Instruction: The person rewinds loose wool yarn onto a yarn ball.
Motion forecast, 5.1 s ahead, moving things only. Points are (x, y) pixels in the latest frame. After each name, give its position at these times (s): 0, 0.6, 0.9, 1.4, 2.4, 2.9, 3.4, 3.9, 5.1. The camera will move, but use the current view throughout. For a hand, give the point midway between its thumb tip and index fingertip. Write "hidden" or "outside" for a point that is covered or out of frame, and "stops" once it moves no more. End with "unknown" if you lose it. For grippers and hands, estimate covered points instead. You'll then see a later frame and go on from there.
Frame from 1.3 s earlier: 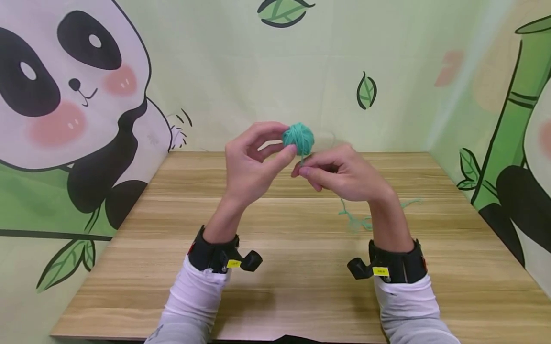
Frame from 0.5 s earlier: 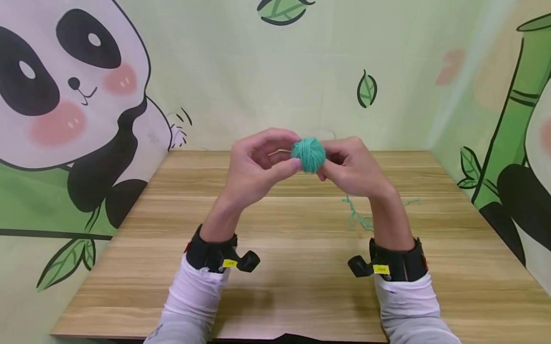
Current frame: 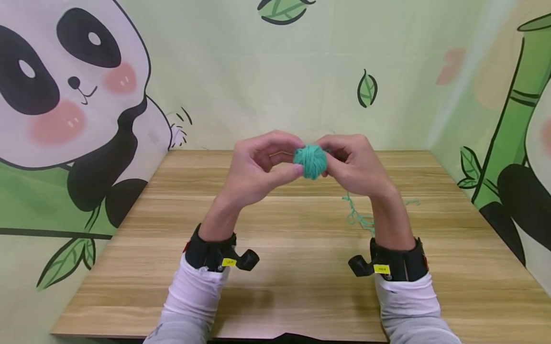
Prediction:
teal yarn ball with loose tail: (311, 161) (310, 166) (309, 169) (306, 164) (300, 152) (299, 151) (292, 137) (296, 134) (311, 163)
left hand: (296, 161) (297, 165) (298, 168) (297, 164) (293, 154) (292, 152) (285, 141) (286, 138) (297, 162)
right hand: (306, 159) (308, 156) (310, 155) (315, 154) (311, 158) (310, 160) (303, 167) (297, 176) (306, 157)

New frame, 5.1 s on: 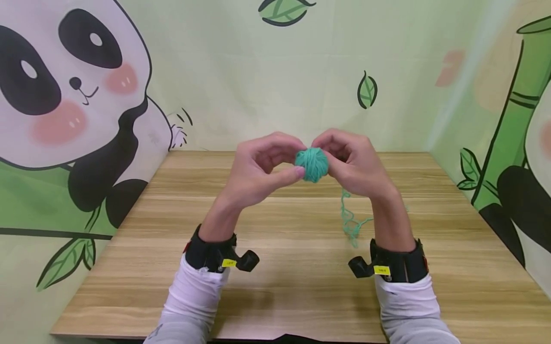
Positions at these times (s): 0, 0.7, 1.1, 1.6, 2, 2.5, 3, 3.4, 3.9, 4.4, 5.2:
teal yarn ball with loose tail: (312, 164) (308, 164) (308, 169) (304, 160) (300, 153) (299, 147) (296, 140) (293, 136) (299, 139) stops
left hand: (298, 163) (295, 163) (296, 168) (295, 162) (293, 155) (291, 150) (287, 144) (285, 141) (286, 143) (290, 141) (295, 144)
right hand: (306, 158) (310, 154) (313, 153) (315, 151) (313, 152) (313, 153) (309, 156) (306, 162) (304, 165) (307, 166) (302, 169)

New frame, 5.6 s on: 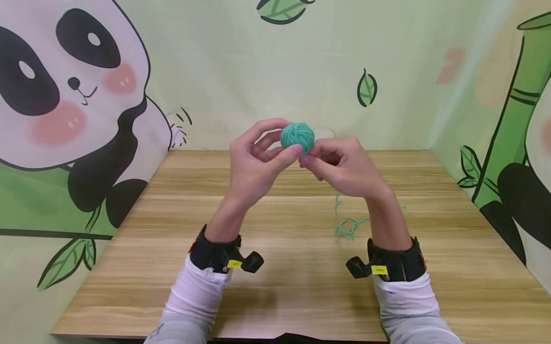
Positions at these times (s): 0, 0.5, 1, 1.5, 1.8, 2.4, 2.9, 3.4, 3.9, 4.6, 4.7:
teal yarn ball with loose tail: (298, 139) (299, 143) (304, 150) (306, 157) (307, 158) (307, 159) (302, 153) (298, 145) (297, 139) stops
left hand: (291, 140) (289, 142) (296, 150) (297, 155) (298, 157) (299, 159) (295, 153) (293, 147) (290, 141) stops
right hand: (301, 168) (301, 160) (305, 157) (307, 153) (309, 150) (313, 150) (312, 151) (306, 156) (298, 167) (295, 171) (295, 171)

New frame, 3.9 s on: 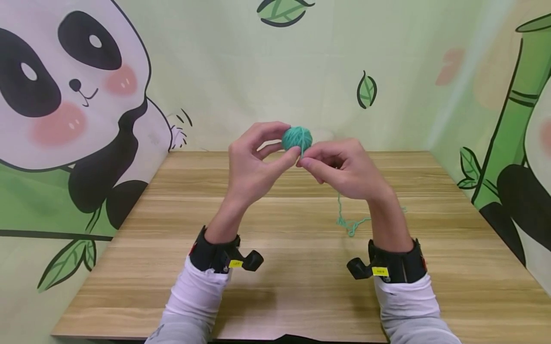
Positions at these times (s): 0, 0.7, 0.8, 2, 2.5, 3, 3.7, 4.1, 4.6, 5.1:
teal yarn ball with loose tail: (297, 140) (300, 141) (300, 141) (306, 153) (308, 156) (309, 161) (312, 172) (308, 163) (302, 149) (299, 142)
left hand: (290, 142) (289, 143) (290, 144) (296, 153) (295, 156) (297, 161) (304, 171) (301, 164) (295, 152) (292, 146)
right hand: (298, 168) (295, 173) (295, 172) (307, 173) (308, 171) (306, 159) (315, 153) (315, 154) (314, 155) (309, 160)

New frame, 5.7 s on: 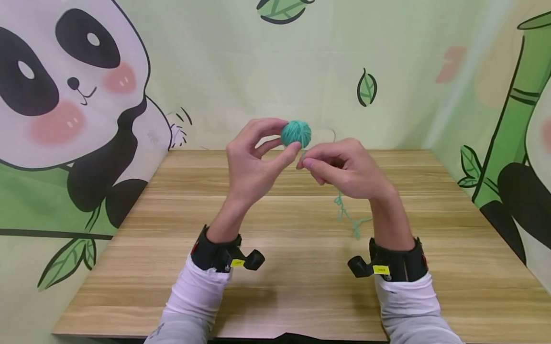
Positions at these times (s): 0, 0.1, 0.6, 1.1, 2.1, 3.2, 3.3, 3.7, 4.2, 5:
teal yarn ball with loose tail: (296, 135) (296, 134) (299, 137) (304, 144) (310, 158) (306, 156) (304, 153) (299, 143) (297, 137) (301, 138)
left hand: (288, 139) (288, 139) (288, 140) (292, 145) (298, 158) (298, 158) (297, 156) (292, 147) (290, 142) (289, 141)
right hand: (299, 169) (299, 171) (297, 172) (302, 169) (307, 158) (315, 149) (314, 150) (310, 157) (301, 167) (294, 172)

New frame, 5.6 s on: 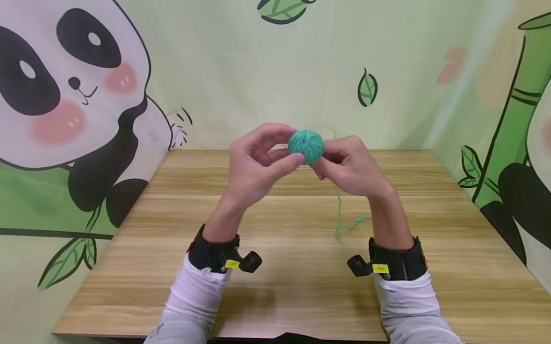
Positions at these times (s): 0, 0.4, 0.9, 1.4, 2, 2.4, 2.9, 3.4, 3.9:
teal yarn ball with loose tail: (306, 146) (311, 157) (313, 162) (314, 162) (312, 160) (308, 153) (297, 139) (292, 131) (295, 131)
left hand: (294, 148) (297, 157) (300, 162) (303, 163) (302, 162) (299, 155) (289, 141) (284, 135) (283, 135)
right hand: (308, 167) (307, 159) (312, 152) (315, 150) (316, 149) (318, 147) (310, 154) (298, 167) (293, 174)

